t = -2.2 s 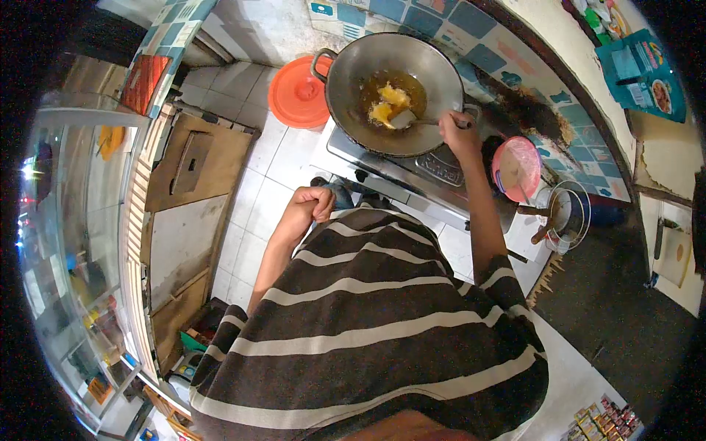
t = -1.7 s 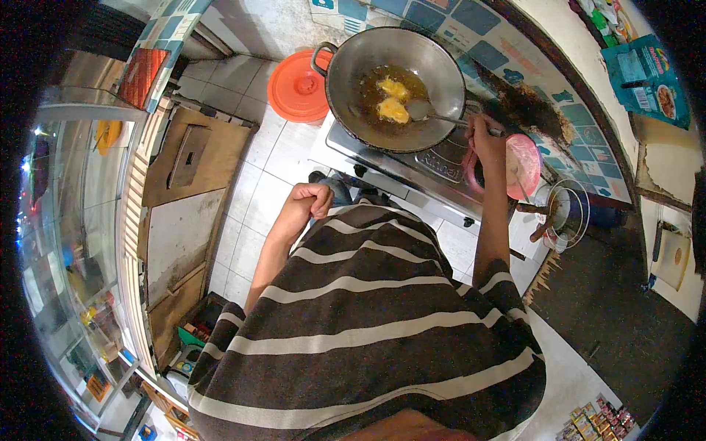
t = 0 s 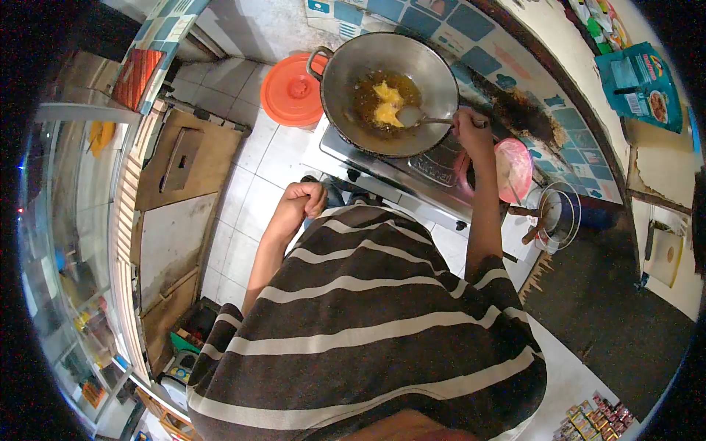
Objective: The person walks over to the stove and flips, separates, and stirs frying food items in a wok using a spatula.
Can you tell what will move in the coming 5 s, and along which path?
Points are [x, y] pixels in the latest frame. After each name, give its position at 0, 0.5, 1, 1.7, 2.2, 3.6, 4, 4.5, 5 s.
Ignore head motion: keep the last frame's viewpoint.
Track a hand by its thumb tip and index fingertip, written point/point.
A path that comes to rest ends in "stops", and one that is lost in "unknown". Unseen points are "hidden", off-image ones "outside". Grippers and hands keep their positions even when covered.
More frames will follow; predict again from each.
metal spatula with dark handle: [437, 120] [432, 121] [444, 117] [428, 119] [413, 135] [423, 112] [426, 124] [423, 106] [422, 120]
smaller yellow fritter: [387, 94] [388, 93] [389, 95] [383, 90] [383, 91] [382, 76] stops
larger yellow fritter: [387, 114] [386, 111] [393, 113] [388, 108] [370, 107] [371, 102] [372, 101] [378, 102] [382, 103]
left hand: [318, 206]/[306, 210] [320, 207]/[307, 211] [320, 209]/[309, 214] [298, 171]/[286, 171] [297, 158]/[285, 156] [292, 147]/[277, 147] stops
right hand: [458, 112]/[455, 124] [450, 123]/[450, 124] [455, 126]/[455, 125] [433, 132]/[436, 130] [421, 134]/[427, 138] [432, 127]/[434, 129] [431, 125]/[444, 128] [431, 113]/[438, 113] [425, 125]/[431, 124]

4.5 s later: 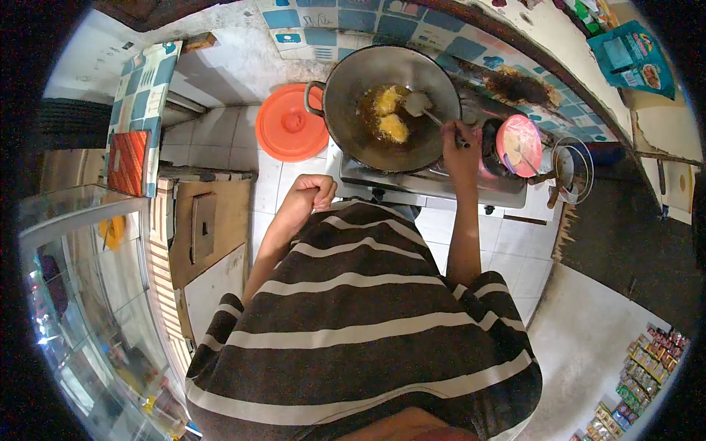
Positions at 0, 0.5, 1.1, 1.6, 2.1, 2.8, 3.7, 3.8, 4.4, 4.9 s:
metal spatula with dark handle: [436, 120] [438, 133] [438, 133] [443, 128] [437, 134] [438, 129] [439, 137] [436, 138] [434, 132] [433, 130]
right hand: [447, 127]/[451, 123] [443, 138]/[447, 134] [444, 138]/[450, 132] [450, 128]/[454, 125] [448, 130]/[445, 134] [442, 129]/[443, 128] [443, 134]/[444, 133] [442, 134]/[442, 133] stops

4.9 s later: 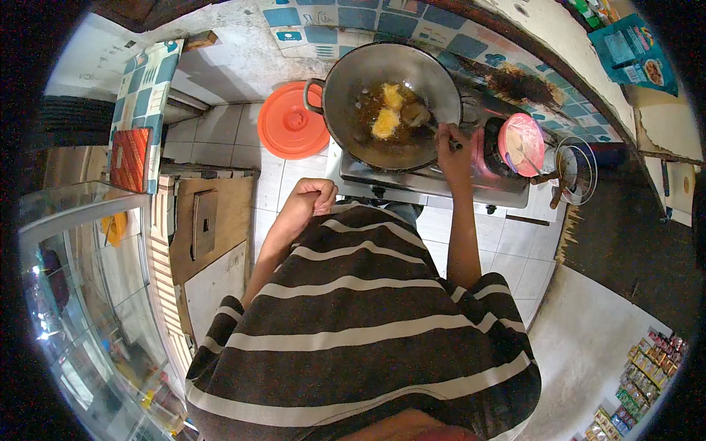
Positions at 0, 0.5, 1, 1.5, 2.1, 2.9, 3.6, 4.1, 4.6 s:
metal spatula with dark handle: [432, 128] [435, 132] [430, 120] [438, 117] [411, 141] [419, 126] [410, 130] [432, 141] [424, 134]
smaller yellow fritter: [392, 96] [392, 96] [382, 93] [382, 99] [381, 101] [407, 104] [401, 102] stops
larger yellow fritter: [385, 123] [387, 125] [391, 124] [398, 124] [403, 113] [378, 110] [368, 117] [373, 114] [376, 112]
right hand: [439, 129]/[438, 130] [441, 130]/[440, 132] [436, 125]/[434, 128] [442, 126]/[443, 124] [411, 141]/[416, 137] [426, 135]/[422, 138] [427, 145]/[424, 148] [439, 139]/[440, 143] [434, 129]/[432, 133]

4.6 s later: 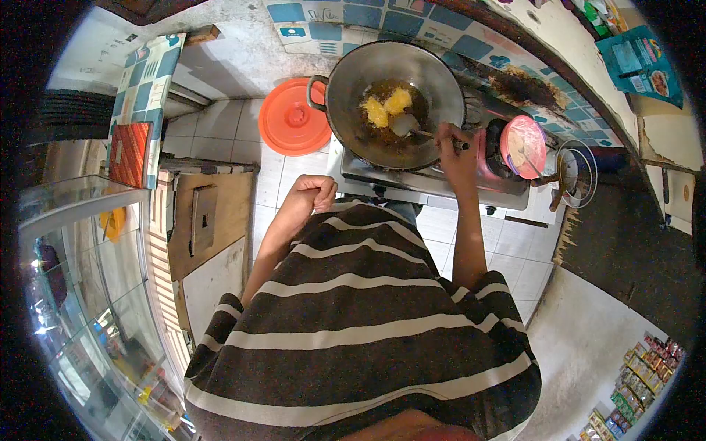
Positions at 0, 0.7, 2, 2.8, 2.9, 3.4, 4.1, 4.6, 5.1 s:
metal spatula with dark handle: [428, 135] [434, 139] [443, 147] [442, 144] [443, 138] [444, 143] [433, 107] [424, 100] [421, 113]
smaller yellow fritter: [398, 100] [398, 100] [398, 100] [398, 100] [398, 100] [398, 100] [399, 109] [408, 107] [417, 99]
left hand: [329, 199]/[316, 203] [327, 201]/[315, 207] [356, 226]/[345, 231] [366, 251]/[358, 260] [363, 254]/[355, 262] [359, 242]/[351, 251] [349, 235]/[341, 244] [340, 235]/[332, 242] [342, 231]/[333, 241]
right hand: [438, 130]/[436, 134] [435, 129]/[436, 130] [455, 153]/[451, 154] [453, 138]/[449, 142] [455, 135]/[449, 140] [455, 134]/[452, 141] [442, 101]/[439, 106] [435, 99]/[431, 107] [445, 120]/[435, 122]

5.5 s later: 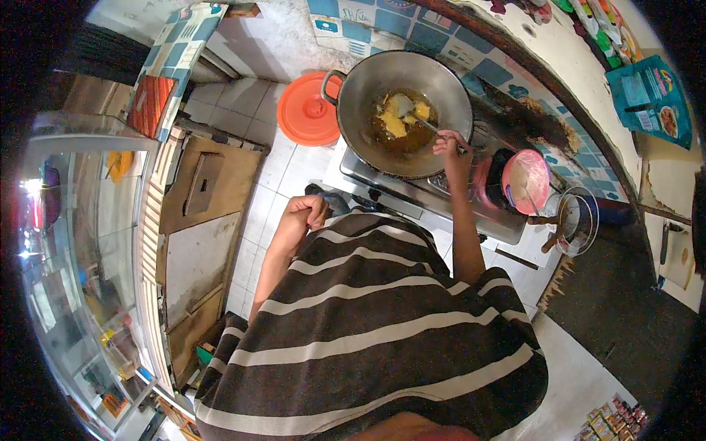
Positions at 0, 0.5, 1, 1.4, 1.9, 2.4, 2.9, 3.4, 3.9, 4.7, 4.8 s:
metal spatula with dark handle: [428, 125] [422, 124] [424, 122] [428, 123] [427, 125] [429, 126] [429, 122] [422, 122] [426, 132] [420, 145] [421, 148]
larger yellow fritter: [393, 122] [392, 124] [396, 126] [390, 126] [393, 128] [393, 128] [393, 128] [396, 127] [400, 133] [408, 129] [409, 130]
right hand: [447, 135]/[440, 133] [452, 130]/[440, 130] [457, 127]/[443, 128] [457, 130]/[448, 130] [456, 130]/[447, 130] [456, 128]/[445, 131] [455, 124]/[445, 124] [452, 124]/[442, 126] [453, 137]/[443, 143] [455, 150]/[444, 155] [455, 156]/[446, 159]

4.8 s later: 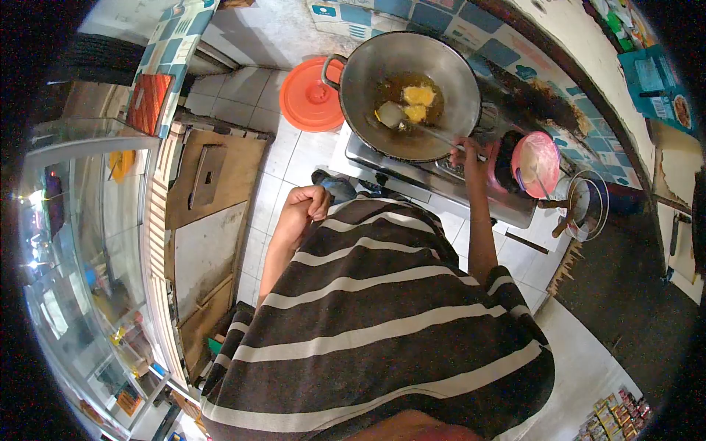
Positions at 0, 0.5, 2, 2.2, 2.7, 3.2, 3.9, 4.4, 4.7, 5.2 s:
metal spatula with dark handle: [428, 131] [427, 134] [451, 113] [456, 114] [455, 117] [455, 118] [454, 107] [462, 105] [455, 109] [466, 108]
right hand: [463, 139]/[454, 142] [463, 141]/[449, 144] [463, 143]/[461, 136] [467, 142]/[463, 140] [481, 139]/[473, 138] [473, 135]/[468, 134] [469, 121]/[464, 122] [481, 123]/[475, 121] [473, 123]/[466, 124] [483, 127]/[477, 125]

